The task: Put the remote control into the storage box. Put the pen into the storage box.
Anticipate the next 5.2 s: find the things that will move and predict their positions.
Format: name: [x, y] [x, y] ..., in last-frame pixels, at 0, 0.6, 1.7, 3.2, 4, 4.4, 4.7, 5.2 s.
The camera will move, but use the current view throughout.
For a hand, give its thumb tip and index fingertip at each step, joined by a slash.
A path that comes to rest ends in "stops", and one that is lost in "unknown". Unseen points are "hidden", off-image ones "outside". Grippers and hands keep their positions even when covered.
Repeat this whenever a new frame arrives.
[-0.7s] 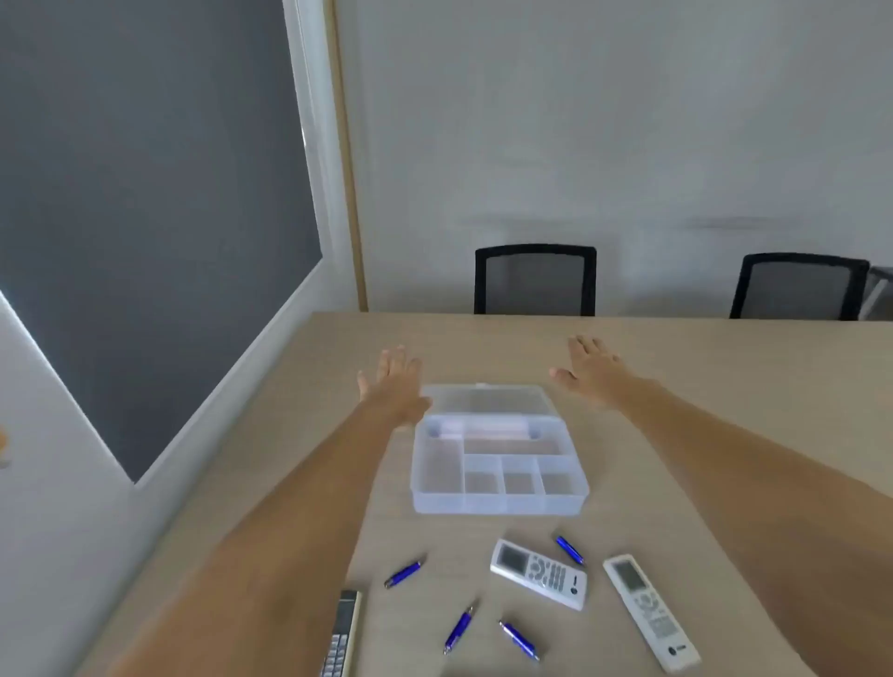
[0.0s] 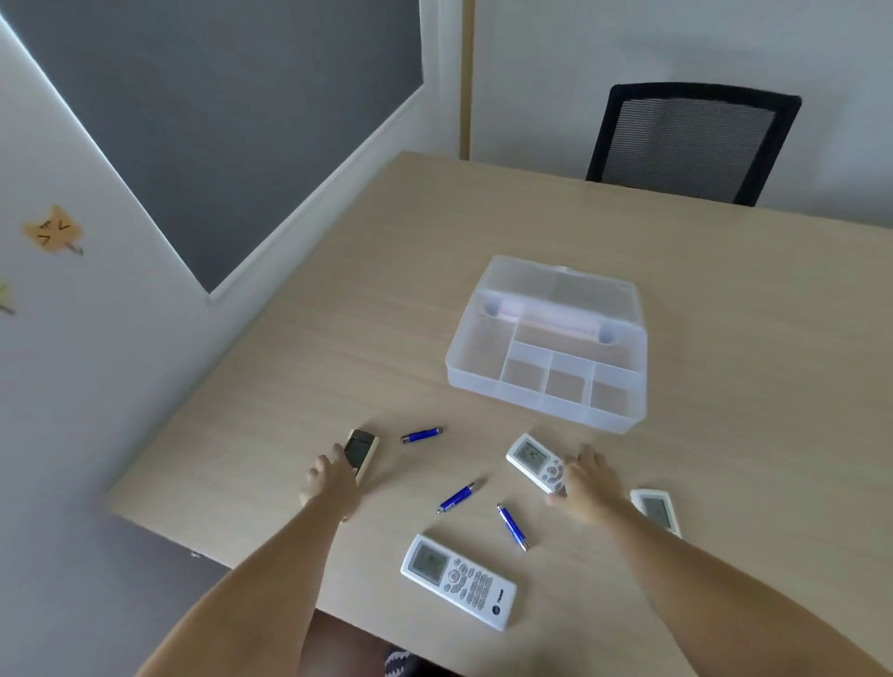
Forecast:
dark-faced remote control: [353, 463] [459, 321] [498, 344] [505, 341] stops
white remote control: [543, 468] [547, 433] [551, 339] [572, 344] hidden hidden hidden hidden
white remote control: [458, 581] [458, 581] [458, 581] [573, 317] [552, 343] hidden hidden hidden
white remote control: [659, 519] [659, 519] [659, 519] [682, 391] [575, 328] [553, 337] [572, 327] [572, 327]
blue pen: [423, 434] [423, 434] [423, 434] [423, 434] [423, 434] [423, 434] [434, 433] [480, 473]
blue pen: [458, 497] [458, 497] [458, 497] [458, 497] [458, 497] [458, 497] [458, 497] [482, 491]
blue pen: [597, 464] [597, 464] [597, 464] [597, 464] [597, 464] [597, 464] [592, 463] [590, 497]
left hand: [347, 497]/[337, 463] [470, 334]/[453, 325] [490, 344]/[484, 342] [574, 322]/[580, 301] [482, 322]/[487, 294] [461, 320]/[462, 302] [447, 405]/[434, 405] [490, 496]/[476, 474]
right hand: [545, 498]/[567, 470] [549, 469]/[561, 436] [557, 345]/[553, 353] [683, 386]/[678, 396] [581, 325]/[577, 324] [563, 336]/[563, 326] [590, 426]/[586, 434] [602, 499]/[588, 481]

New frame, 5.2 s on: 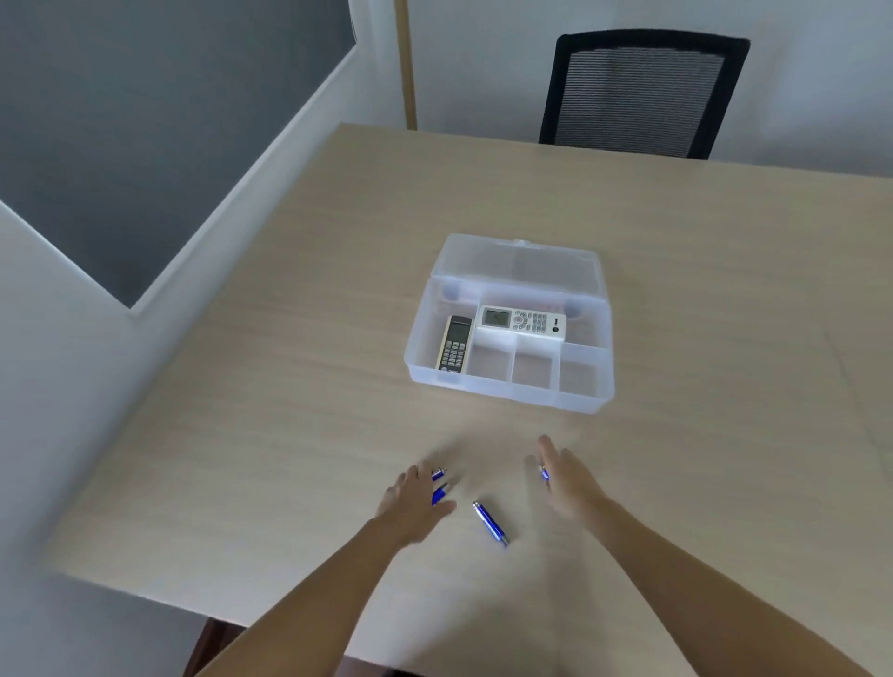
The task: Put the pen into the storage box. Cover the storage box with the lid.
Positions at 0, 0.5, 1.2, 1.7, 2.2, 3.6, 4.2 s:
blue pen: [434, 476] [433, 397] [418, 348] [523, 339] [548, 360] [538, 379] hidden
blue pen: [438, 494] [436, 399] [421, 349] [525, 341] [550, 360] [543, 379] hidden
blue pen: [490, 523] [482, 488] [540, 373] [544, 373] [544, 373] [544, 373] hidden
blue pen: [546, 476] [485, 489] [541, 380] [554, 384] [554, 384] [554, 384] hidden
translucent storage box lid: [520, 265] [520, 265] [520, 265] [520, 265] [520, 265] [486, 292] [484, 332]
left hand: [447, 499]/[430, 477] [435, 407]/[431, 409] [426, 352]/[433, 359] [516, 352]/[530, 334] [556, 390]/[547, 386] [370, 311]/[363, 335] [433, 375]/[391, 350]
right hand: [556, 478]/[541, 463] [494, 498]/[489, 503] [544, 380]/[547, 377] [571, 319]/[583, 309] [568, 329]/[577, 324] [585, 287]/[578, 295] [527, 389]/[568, 361]

